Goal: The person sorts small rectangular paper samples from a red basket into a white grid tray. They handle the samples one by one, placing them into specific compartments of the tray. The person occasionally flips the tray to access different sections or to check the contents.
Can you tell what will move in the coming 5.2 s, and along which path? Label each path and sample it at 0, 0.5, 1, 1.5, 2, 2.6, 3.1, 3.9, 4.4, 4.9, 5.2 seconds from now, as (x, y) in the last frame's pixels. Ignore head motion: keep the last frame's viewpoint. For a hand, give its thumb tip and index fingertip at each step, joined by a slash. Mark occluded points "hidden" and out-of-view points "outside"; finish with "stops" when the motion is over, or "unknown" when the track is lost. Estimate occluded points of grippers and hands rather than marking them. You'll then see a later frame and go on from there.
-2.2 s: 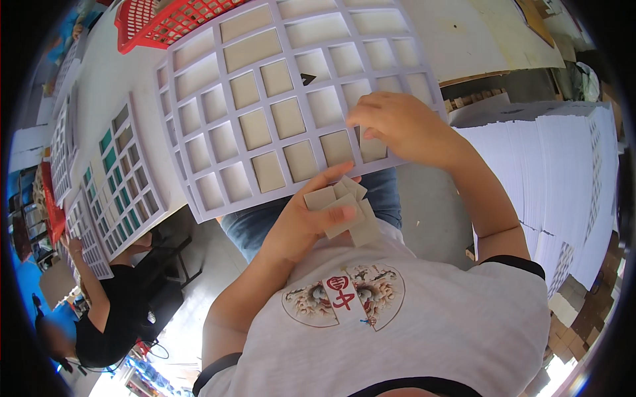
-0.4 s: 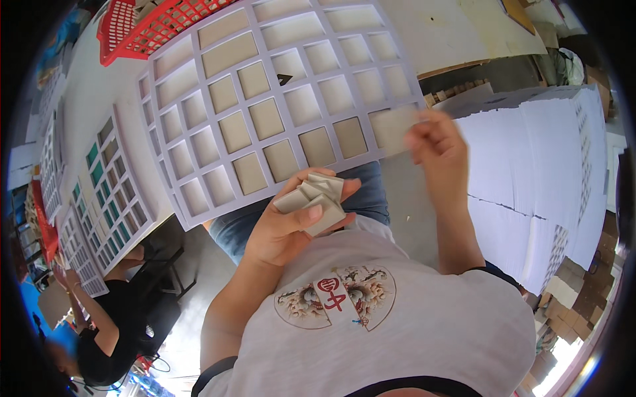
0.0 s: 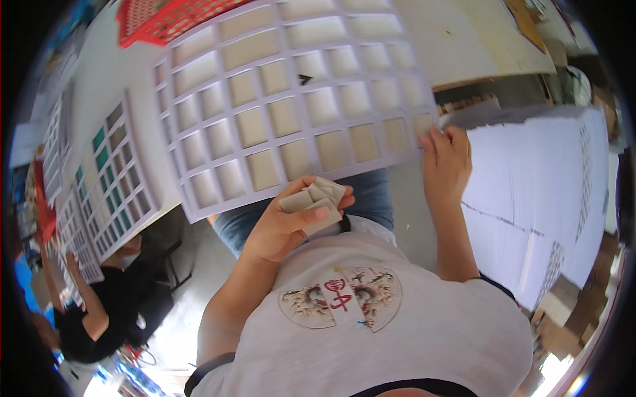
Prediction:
white grid tray with green cells: (114, 181) (114, 181) (112, 178) (116, 171) (294, 88) (292, 91) (283, 97) stops
bunch of grey cardboard pieces: (314, 203) (146, 239) (141, 243) (138, 284) (163, 253) (170, 173) (243, 202) (268, 234) (262, 223) (295, 237) (273, 218)
left hand: (324, 207)/(329, 184) (137, 239)/(138, 231) (133, 241)/(134, 230) (130, 288)/(131, 263) (165, 253)/(154, 225) (172, 173)/(171, 153) (254, 206)/(245, 161) (271, 238)/(270, 213) (265, 227)/(255, 207) (301, 242)/(296, 223) (282, 221)/(274, 203)
right hand: (432, 143)/(434, 136) (202, 177)/(192, 156) (144, 168)/(149, 161) (131, 204)/(129, 183) (443, 135)/(437, 94) (388, 31)/(387, 23) (273, 184)/(262, 173) (278, 165)/(264, 165) (283, 205)/(282, 200) (308, 153)/(293, 151) (309, 184)/(294, 171)

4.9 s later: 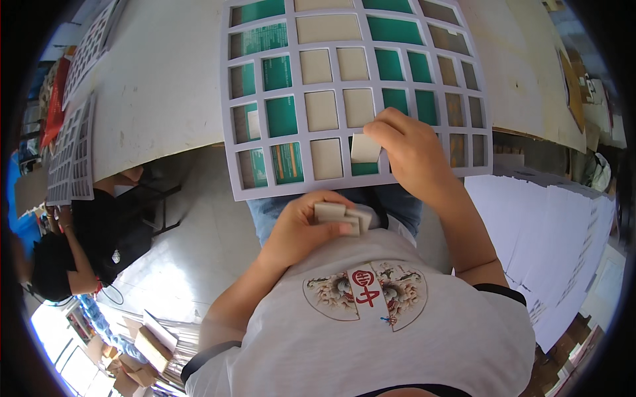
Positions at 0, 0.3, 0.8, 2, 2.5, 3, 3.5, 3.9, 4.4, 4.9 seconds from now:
bunch of grey cardboard pieces: (341, 217) (326, 191) (360, 201) hidden (397, 165) hidden hidden hidden hidden hidden
grey cardboard piece: (365, 148) (356, 144) (356, 137) stops
left hand: (346, 224)/(346, 203) (336, 197)/(332, 176) (366, 212)/(371, 183) (382, 184)/(385, 180) (380, 179)/(386, 158) (382, 125)/(400, 100) (284, 46)/(285, 22) (210, 102)/(206, 86) (198, 105)/(197, 97) (258, 15)/(252, 1)
right hand: (384, 139)/(373, 132) (375, 168)/(367, 151) (420, 131)/(413, 121) (442, 131)/(440, 123) (426, 177)/(428, 161) (467, 150)/(468, 138) (470, 135)/(467, 114) outside outside unknown

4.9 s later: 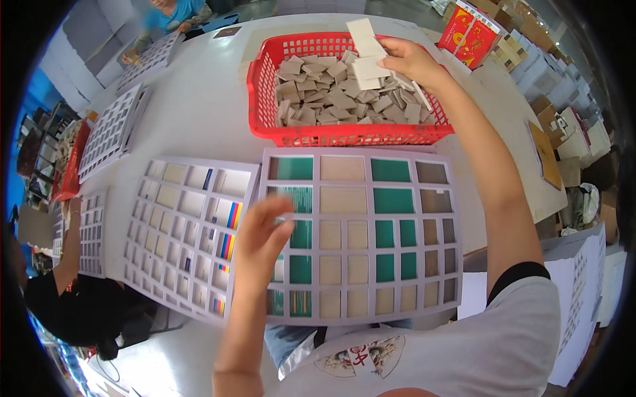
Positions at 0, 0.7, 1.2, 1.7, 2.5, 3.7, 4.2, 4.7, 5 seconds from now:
white grid tray with colour bars: (187, 234) (187, 234) (187, 234) (187, 234) (187, 234) (164, 244) (361, 243) (351, 234) (351, 234)
bunch of grey cardboard pieces: (370, 60) (335, 212) (358, 245) (294, 286) (153, 316) (181, 320) (167, 322) (343, 321) (332, 322)
left hand: (287, 224)/(277, 199) (336, 224)/(330, 207) (373, 259)/(366, 234) (286, 295)/(295, 257) (148, 325)/(146, 303) (170, 327)/(180, 307) (161, 331)/(166, 306) (345, 333)/(334, 307) (346, 335)/(331, 301)
right hand: (375, 64)/(364, 49) (358, 178)/(350, 183) (364, 213)/(363, 219) (466, 273)/(465, 265) (436, 312)/(448, 292) (192, 290)/(189, 233) (479, 286)/(482, 257) (392, 311)/(393, 292) (363, 306)/(359, 300)

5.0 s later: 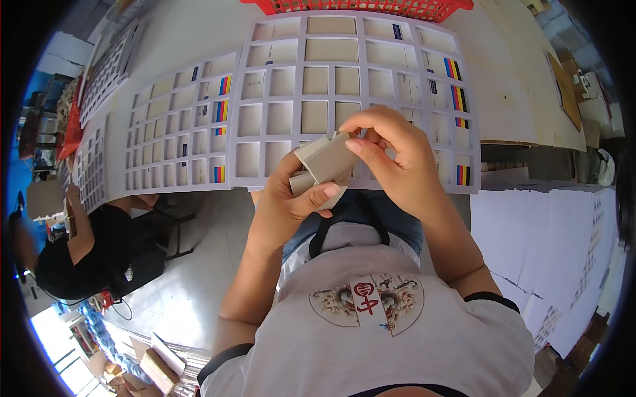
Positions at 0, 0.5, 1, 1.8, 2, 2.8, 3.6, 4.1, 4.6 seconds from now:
bunch of grey cardboard pieces: (323, 171) (251, 161) (284, 195) (310, 212) (315, 209) (335, 209) (363, 208) (355, 193) (361, 185)
grey cardboard piece: (328, 157) (338, 110) (312, 157) stops
grey cardboard piece: hidden hidden hidden hidden hidden hidden (394, 202) (403, 170) (394, 169)
left hand: (337, 182)/(324, 149) (246, 164)/(256, 146) (286, 205)/(291, 181) (310, 219)/(312, 202) (317, 216)/(320, 200) (348, 212)/(353, 198) (358, 215)/(379, 203) (365, 195)/(372, 179) (380, 194)/(374, 175)
right hand: (357, 140)/(352, 130) (361, 99)/(355, 97) (332, 171)/(320, 160) (356, 152)/(352, 142) (357, 170)/(352, 156) (392, 158)/(386, 146) (406, 195)/(409, 190) (425, 164)/(419, 147) (438, 162)/(431, 142)

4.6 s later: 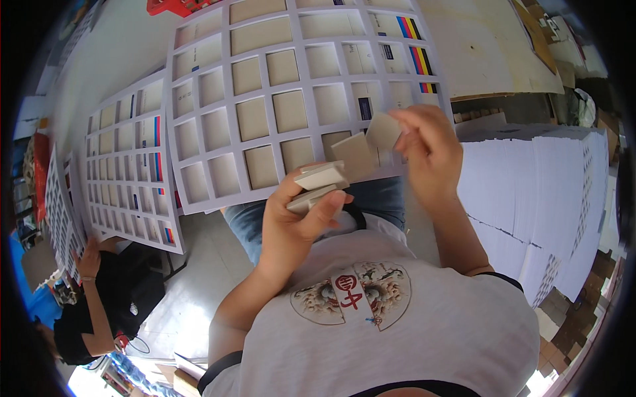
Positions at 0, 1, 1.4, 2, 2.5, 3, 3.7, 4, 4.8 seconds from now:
white grid tray with colour bars: (129, 167) (129, 167) (129, 167) (129, 167) (129, 167) (129, 167) (129, 167) (129, 167) (232, 127)
bunch of grey cardboard pieces: (318, 186) (355, 209) (353, 199) (363, 216) (361, 204) (361, 204) (166, 222) (172, 261) (183, 280)
grey cardboard piece: (355, 156) (377, 147) (377, 147) (377, 147) (377, 147) (377, 147) (377, 147) (377, 147) hidden
grey cardboard piece: (384, 132) (414, 131) (408, 145) (412, 144) (412, 144) (412, 144) (412, 144) (412, 144) hidden
grey cardboard piece: hidden hidden hidden hidden hidden hidden (461, 109) (180, 240) (418, 195)
left hand: (341, 194)/(332, 169) (369, 230)/(374, 204) (371, 212)/(372, 191) (384, 223)/(384, 204) (380, 210)/(381, 193) (381, 204)/(381, 186) (153, 212)/(151, 194) (154, 255)/(162, 251) (186, 289)/(181, 258)
right hand: (405, 138)/(393, 117) (422, 130)/(419, 115) (418, 143)/(414, 133) (448, 142)/(450, 127) (456, 130)/(450, 119) (458, 144)/(450, 131) (477, 110)/(470, 97) (176, 232)/(180, 223) (403, 197)/(403, 176)

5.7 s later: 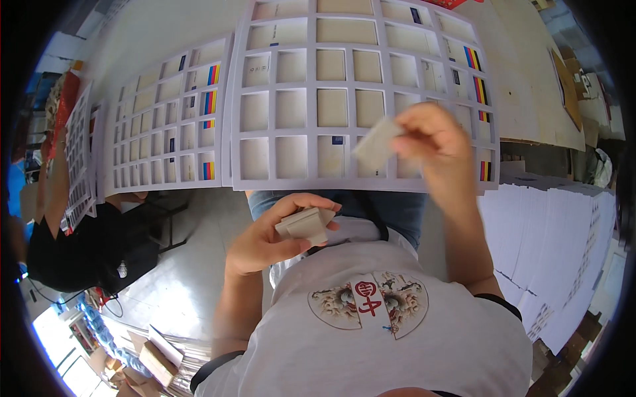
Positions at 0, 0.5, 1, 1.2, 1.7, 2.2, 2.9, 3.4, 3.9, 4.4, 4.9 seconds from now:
bunch of grey cardboard pieces: (306, 224) (327, 213) (345, 220) (360, 219) (362, 225) (384, 227) (378, 210) (391, 208) (374, 160) (370, 156) (405, 143)
grey cardboard piece: (378, 143) (334, 157) (334, 157) (334, 157) (334, 157) (334, 157) (334, 157) (334, 157) hidden hidden hidden
grey cardboard piece: hidden hidden (381, 145) (374, 143) (372, 155) (372, 155) (372, 155) (372, 155) (372, 155) (372, 155) hidden
grey cardboard piece: hidden hidden hidden hidden hidden (424, 155) (408, 159) stops
grey cardboard piece: hidden hidden hidden hidden hidden hidden hidden (427, 173) (444, 156) (434, 162) (434, 161)
left hand: (314, 246)/(330, 208) (337, 224)/(344, 198) (365, 226)/(369, 208) (368, 230)/(379, 201) (369, 239)/(378, 203) (389, 239)/(401, 210) (381, 219)/(391, 185) (388, 219)/(402, 193) (363, 164)/(375, 128) (357, 159)/(374, 128) (398, 145)/(402, 109)
right hand: (404, 136)/(407, 119) (354, 157)/(343, 144) (385, 156)/(381, 143) (384, 136)/(380, 126) (384, 203)/(383, 177) (435, 149)/(433, 144) (416, 191)/(410, 172) (448, 175)/(445, 160) (459, 151)/(450, 139) (439, 184)/(446, 157) (439, 175)/(449, 154)

